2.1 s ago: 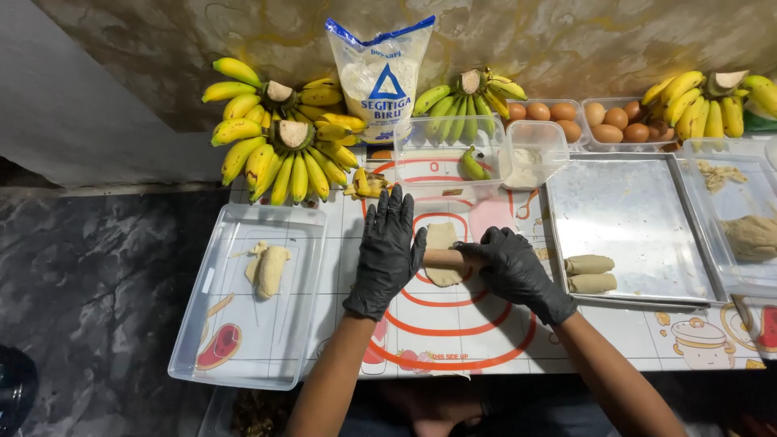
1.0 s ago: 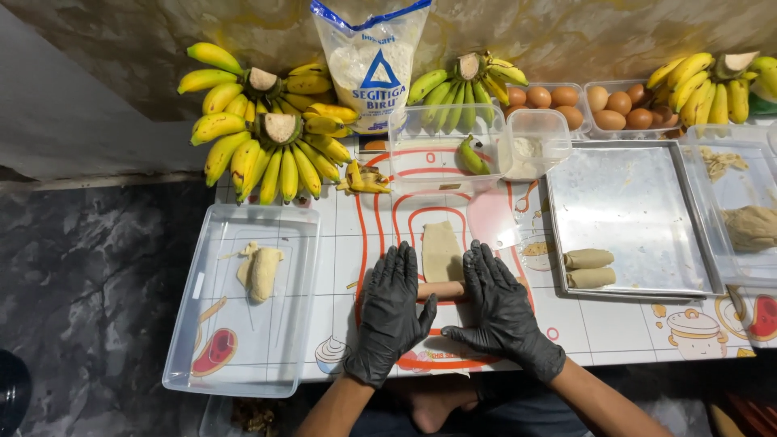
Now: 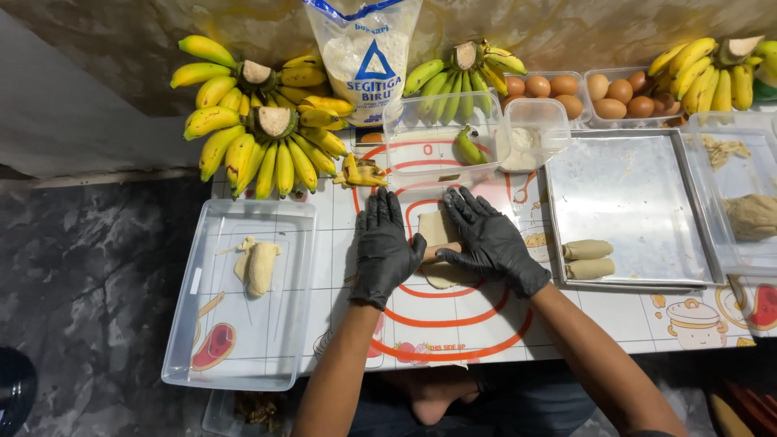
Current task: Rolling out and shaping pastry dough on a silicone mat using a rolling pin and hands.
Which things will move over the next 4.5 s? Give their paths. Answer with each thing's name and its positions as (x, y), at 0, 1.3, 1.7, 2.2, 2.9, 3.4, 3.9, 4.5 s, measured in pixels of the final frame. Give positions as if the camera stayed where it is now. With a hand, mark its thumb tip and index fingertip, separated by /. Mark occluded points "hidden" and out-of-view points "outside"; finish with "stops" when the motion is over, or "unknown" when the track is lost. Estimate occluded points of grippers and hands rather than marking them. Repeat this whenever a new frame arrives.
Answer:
wooden rolling pin: (437, 252) (439, 253) (448, 288) (448, 302) (441, 260) (442, 296) (445, 323) (470, 322)
flattened dough sheet: (438, 249) (440, 239) (446, 257) (445, 259) (443, 259) (441, 268) (443, 271) (453, 280)
left hand: (420, 239)/(394, 193) (427, 240)/(405, 189) (462, 318)/(431, 242) (432, 301)/(415, 259) (422, 251)/(411, 204) (432, 327)/(414, 268) (431, 373)/(418, 323) (425, 242)/(420, 215)
right hand: (440, 261)/(443, 200) (448, 261)/(457, 195) (459, 339)/(479, 259) (497, 302)/(476, 283) (445, 260)/(457, 214) (441, 354)/(466, 271) (460, 380)/(471, 326) (515, 313)/(513, 301)

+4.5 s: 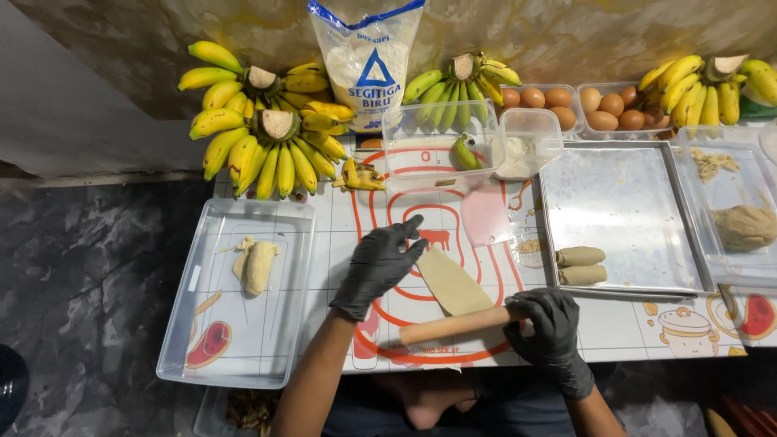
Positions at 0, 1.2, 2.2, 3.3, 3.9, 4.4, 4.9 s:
wooden rolling pin: (467, 323) (497, 318) (506, 289) (483, 275) (456, 261) (439, 253) (439, 268)
flattened dough sheet: (452, 282) (446, 270) (436, 256) stops
left hand: (424, 242)/(420, 216) (432, 233)/(446, 216) (454, 268)/(436, 220) (304, 306)/(299, 289) (377, 288)/(353, 264) (425, 245)/(402, 199) (434, 268)/(424, 213)
right hand: (512, 315)/(511, 302) (544, 307)/(549, 295) (550, 308)/(553, 285) (526, 297)/(526, 273) (503, 276)/(494, 254) (453, 244)/(450, 229) (440, 261)/(452, 211)

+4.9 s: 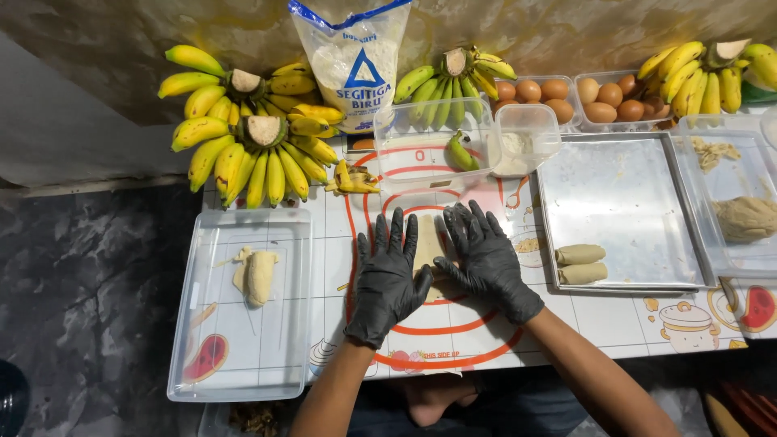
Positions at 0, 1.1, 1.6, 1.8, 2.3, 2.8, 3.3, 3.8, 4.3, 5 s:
wooden rolling pin: (435, 272) (445, 325) (432, 277) (433, 284) (444, 314) (448, 339) (431, 272) (439, 298) (455, 316) (447, 310)
flattened dough sheet: (429, 256) (430, 271) (427, 268) (428, 268) stops
left hand: (429, 272)/(417, 217) (432, 331)/(427, 286) (419, 267)/(398, 218) (422, 275)/(405, 224) (451, 343)/(418, 280) (436, 346)/(423, 300) (419, 265)/(392, 221) (455, 314)/(422, 262) (465, 348)/(434, 301) (443, 316)/(423, 266)
right hand: (435, 264)/(446, 212) (483, 328)/(474, 308) (445, 263)/(443, 237) (431, 254)/(434, 219) (442, 327)/(455, 255) (476, 324)/(468, 289) (453, 266)/(448, 245) (441, 287)/(449, 231) (467, 312)/(478, 260) (445, 328)/(472, 262)

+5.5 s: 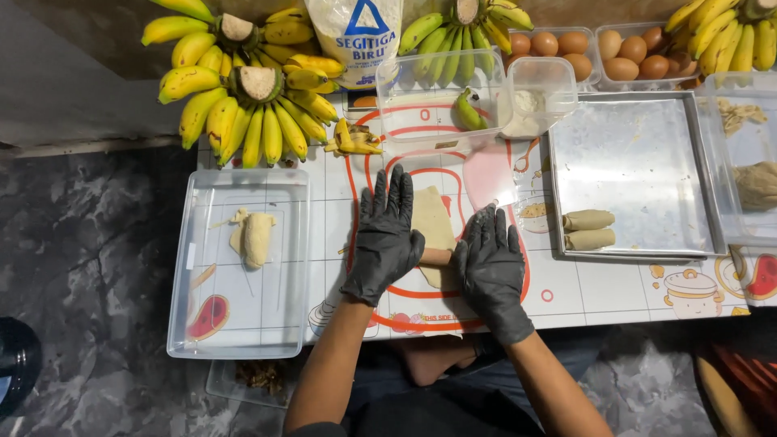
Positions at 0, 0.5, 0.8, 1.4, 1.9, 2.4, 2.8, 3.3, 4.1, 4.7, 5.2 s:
wooden rolling pin: (435, 256) (433, 269) (435, 255) (434, 299) (428, 220) (423, 215) (419, 238) (422, 219) (419, 224) (419, 245) (419, 236)
left hand: (419, 235)/(410, 176) (412, 241)/(401, 186) (424, 223)/(408, 164) (415, 286)/(390, 240) (402, 205)/(378, 156) (406, 201)/(379, 146) (404, 234)/(382, 185) (407, 232)/(395, 193) (446, 297)/(418, 256) (399, 229)/(372, 187) (412, 211)/(377, 173)
right hand: (459, 245)/(475, 214) (453, 271)/(472, 234) (465, 241)/(480, 206) (468, 309)/(463, 289) (458, 228)/(451, 209) (428, 213)/(440, 172) (411, 284)/(443, 210) (428, 232)/(424, 197) (442, 229)/(437, 213) (430, 222)/(427, 181) (430, 204)/(429, 167)

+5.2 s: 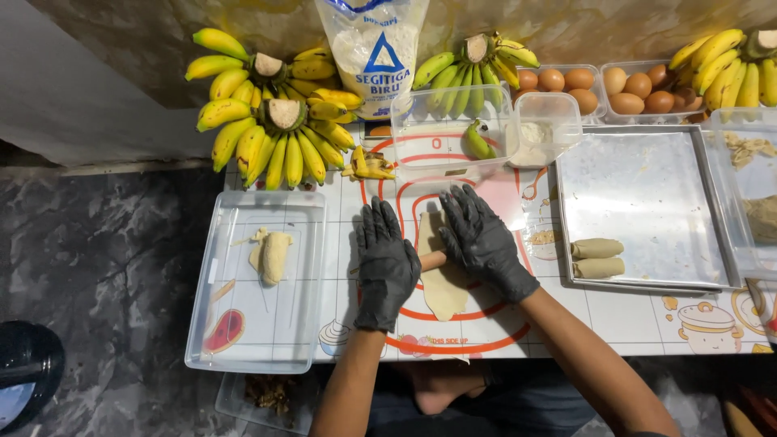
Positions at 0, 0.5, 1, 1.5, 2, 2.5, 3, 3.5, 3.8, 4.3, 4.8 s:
wooden rolling pin: (430, 261) (427, 236) (441, 249) (450, 267) (458, 299) (445, 282) (445, 294) (474, 318) (494, 342) (527, 237) (515, 242)
left hand: (423, 236)/(391, 199) (392, 190)/(379, 158) (425, 230)/(401, 190) (455, 279)/(435, 230) (459, 330)/(428, 270) (461, 294)/(421, 239) (470, 307)/(421, 255) (518, 389)/(489, 331) (460, 344)/(465, 305) (483, 352)/(457, 279) (456, 292)/(427, 242)
right hand: (441, 230)/(441, 195) (441, 192)/(443, 193) (460, 224)/(454, 196) (476, 253)/(473, 219) (472, 321)/(478, 278) (453, 263)/(456, 217) (452, 264)/(456, 216) (501, 307)/(498, 264) (515, 333)/(535, 311) (540, 297)/(555, 264) (534, 302)/(545, 265)

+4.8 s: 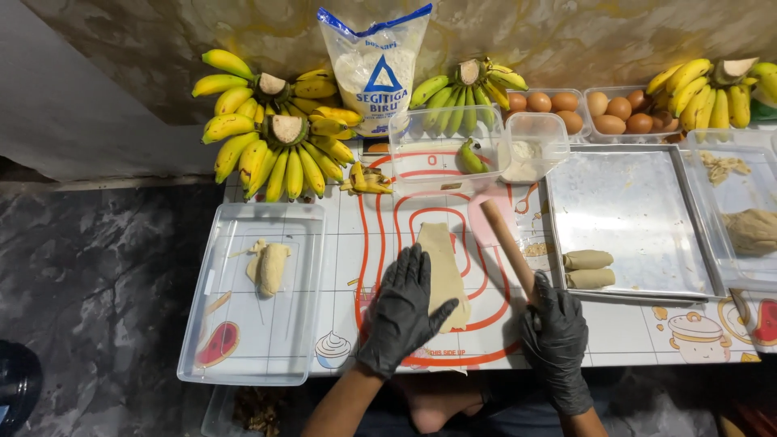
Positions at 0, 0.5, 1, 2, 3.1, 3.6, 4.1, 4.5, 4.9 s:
wooden rolling pin: (511, 252) (436, 252) (429, 234) (427, 210) (438, 219) (439, 211) (435, 202) (463, 203) (487, 196)
left hand: (455, 301)/(426, 253) (417, 249)/(398, 213) (381, 197)/(370, 168) (378, 167)/(365, 129) (385, 184)/(362, 151) (367, 169)/(344, 142) (433, 234)/(435, 203) (473, 266)/(452, 217) (479, 292)/(452, 236)
right hand: (531, 311)/(541, 274) (462, 257)/(455, 237) (450, 216)/(452, 202) (447, 217)/(435, 197) (464, 221)/(459, 205) (473, 224)/(458, 203) (467, 216)/(461, 196) (497, 222)/(497, 203) (502, 222)/(510, 200)

